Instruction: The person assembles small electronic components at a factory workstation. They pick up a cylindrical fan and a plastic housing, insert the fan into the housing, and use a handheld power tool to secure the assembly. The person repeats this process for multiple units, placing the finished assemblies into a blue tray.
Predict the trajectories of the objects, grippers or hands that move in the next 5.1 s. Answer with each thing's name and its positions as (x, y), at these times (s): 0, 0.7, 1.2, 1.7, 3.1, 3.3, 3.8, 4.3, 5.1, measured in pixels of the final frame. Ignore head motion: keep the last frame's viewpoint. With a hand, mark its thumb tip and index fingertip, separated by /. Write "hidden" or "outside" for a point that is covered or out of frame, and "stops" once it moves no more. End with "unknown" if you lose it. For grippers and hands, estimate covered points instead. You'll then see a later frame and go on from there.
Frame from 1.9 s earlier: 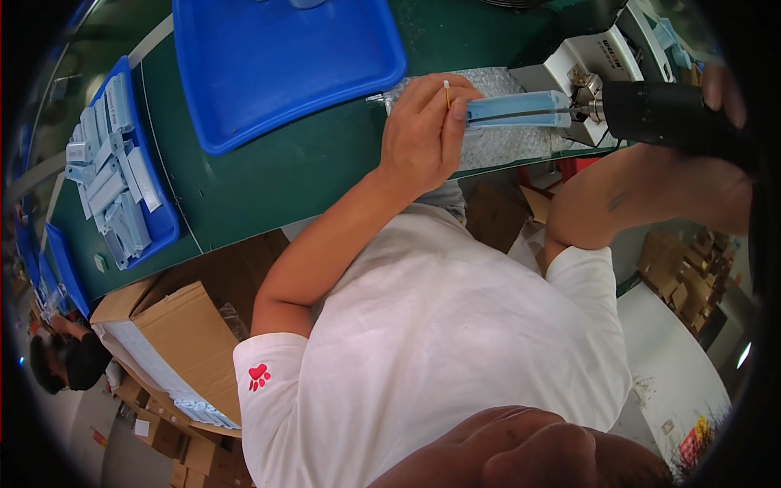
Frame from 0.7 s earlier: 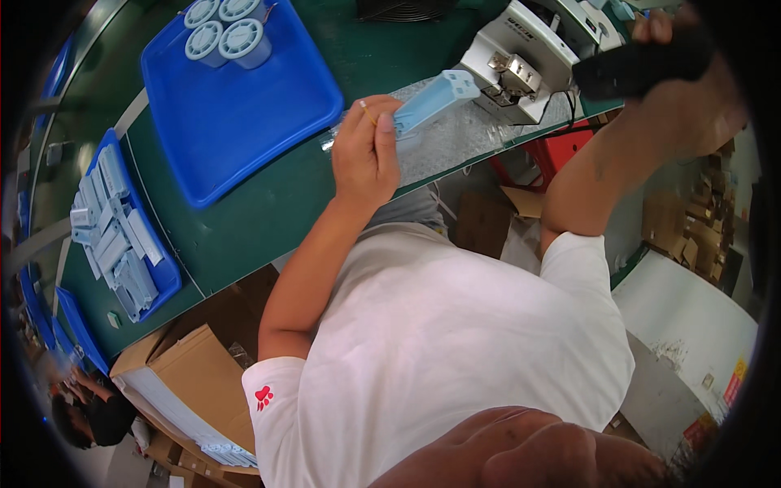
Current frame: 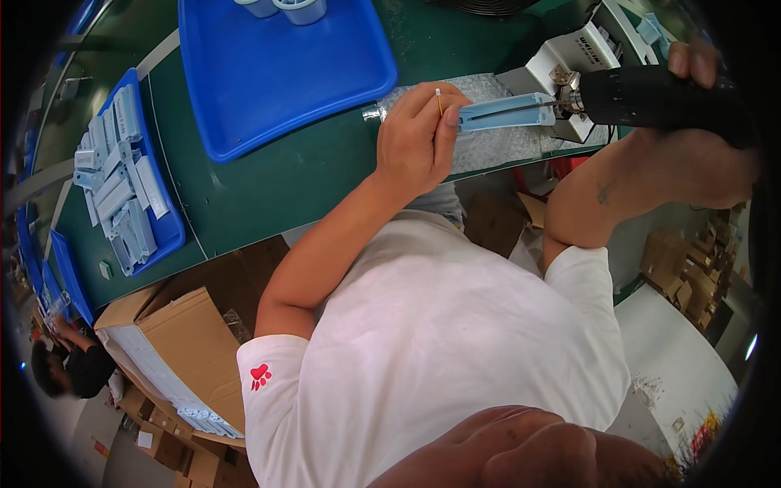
black electric screwdriver: (653, 100) (647, 92) (678, 72) (708, 72) stops
light blue fan with attached handle: (486, 116) (483, 119) (413, 107) outside outside stops
light blue handle housing: hidden hidden hidden hidden (81, 186) (95, 133) (441, 106) (430, 85) (407, 23)
light blue cylindrical fan: (256, 5) (256, 5) (256, 5) (256, 5) (256, 5) (256, 5) outside (227, 12) (267, 75)
left hand: (455, 106)/(464, 111) (453, 106)/(462, 104) (398, 95)/(370, 76) outside/(199, 8) (88, 188)/(72, 189) (101, 160)/(77, 151) (266, 6)/outside (231, 10)/(209, 1) (310, 67)/(301, 59)

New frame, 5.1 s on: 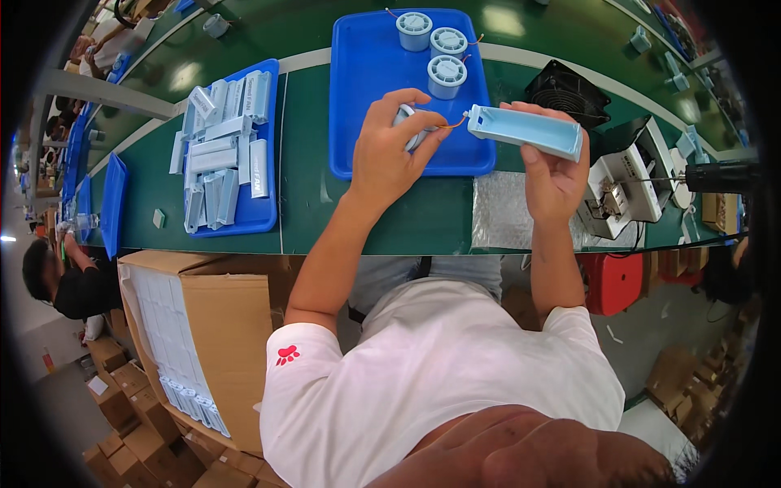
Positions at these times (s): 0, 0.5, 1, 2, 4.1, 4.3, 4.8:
black electric screwdriver: (720, 178) (720, 178) (720, 178) hidden (678, 188) (681, 195) (662, 196)
light blue handle housing: (525, 131) (496, 132) (489, 149) (495, 159) (559, 201) stops
light blue cylindrical fan: (411, 127) (425, 145) (427, 158) (457, 181) (524, 212) stops
left hand: (444, 135)/(440, 126) (457, 168)/(436, 112) (461, 184)/(446, 118) (483, 186)/(472, 145) (527, 199)/(532, 194) stops
right hand: (519, 147)/(544, 111) (494, 152)/(507, 108) (481, 171)/(494, 123) (492, 177)/(497, 136) unknown

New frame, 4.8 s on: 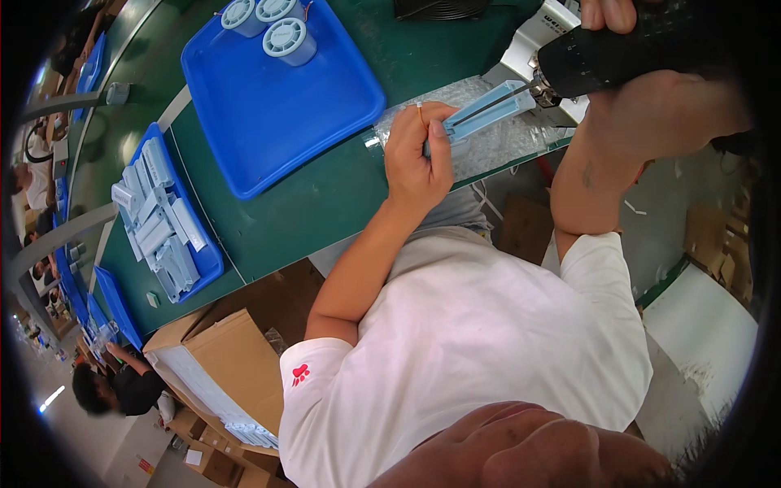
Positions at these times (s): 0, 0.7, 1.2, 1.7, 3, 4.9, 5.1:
black electric screwdriver: (622, 51) (654, 50) (710, 86) (659, 59) (618, 58) hidden (642, 77)
light blue handle housing: (491, 110) (489, 121) (457, 89) (457, 97) (493, 112) (499, 118) (502, 119)
left hand: (438, 121)/(451, 118) (436, 125)/(452, 120) (415, 111)/(431, 106) (419, 115)/(437, 109) (437, 123)/(452, 116) (442, 127)/(457, 122) (442, 126)/(458, 121)

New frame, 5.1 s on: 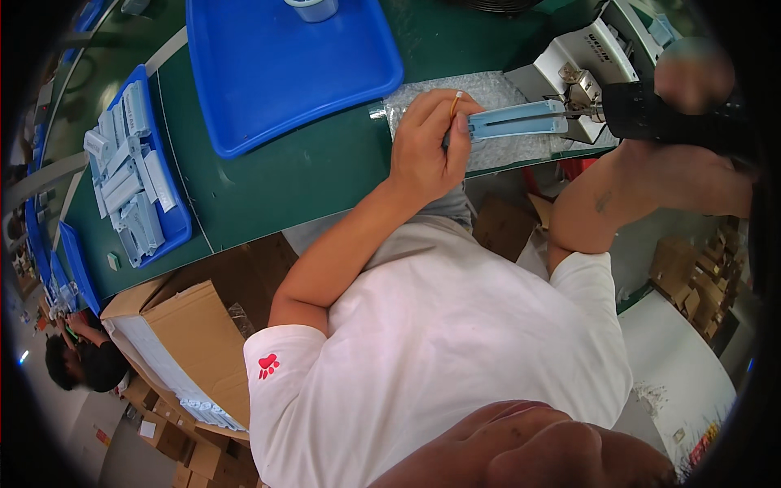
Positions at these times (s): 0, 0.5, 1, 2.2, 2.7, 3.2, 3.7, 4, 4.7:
black electric screwdriver: (671, 118) (684, 128) hidden hidden hidden hidden hidden hidden hidden
light blue handle housing: (517, 120) (510, 127) (470, 101) (176, 74) stops
light blue cylindrical fan: hidden hidden (420, 136) (171, 127) stops
light blue cylindrical fan: (134, 5) (134, 5) (134, 5) (134, 5) (134, 5) outside outside (283, 87) (244, 231)
left hand: (460, 113)/(475, 112) (455, 118)/(472, 116) (408, 109)/(419, 102) outside outside outside outside (323, 89)/(300, 44) (236, 191)/(261, 162)

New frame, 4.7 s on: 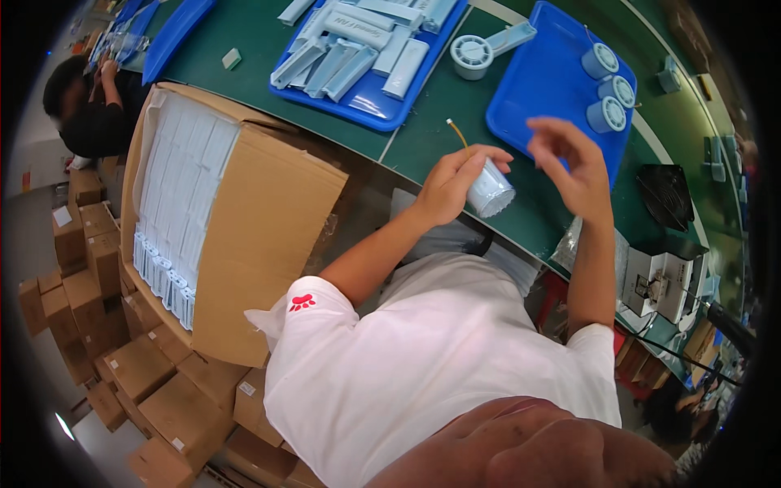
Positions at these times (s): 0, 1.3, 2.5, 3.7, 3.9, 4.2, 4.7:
light blue cylindrical fan: (488, 189) (528, 208) (572, 192) (596, 216) (599, 223) (591, 241) (605, 251)
light blue handle housing: hidden (632, 129) (614, 216) (625, 258) (621, 265) (612, 271) (627, 268)
left hand: (482, 155)/(507, 158) (543, 182)/(545, 189) (577, 216)/(586, 176) (587, 242)/(615, 223) (600, 246)/(616, 211) (596, 261)/(610, 224) (611, 269)/(622, 240)
right hand: (528, 157)/(526, 125) (637, 129)/(606, 105) (578, 212)/(595, 201) (586, 247)/(615, 222) (586, 250)/(615, 226) (580, 268)/(606, 239) (602, 267)/(609, 243)

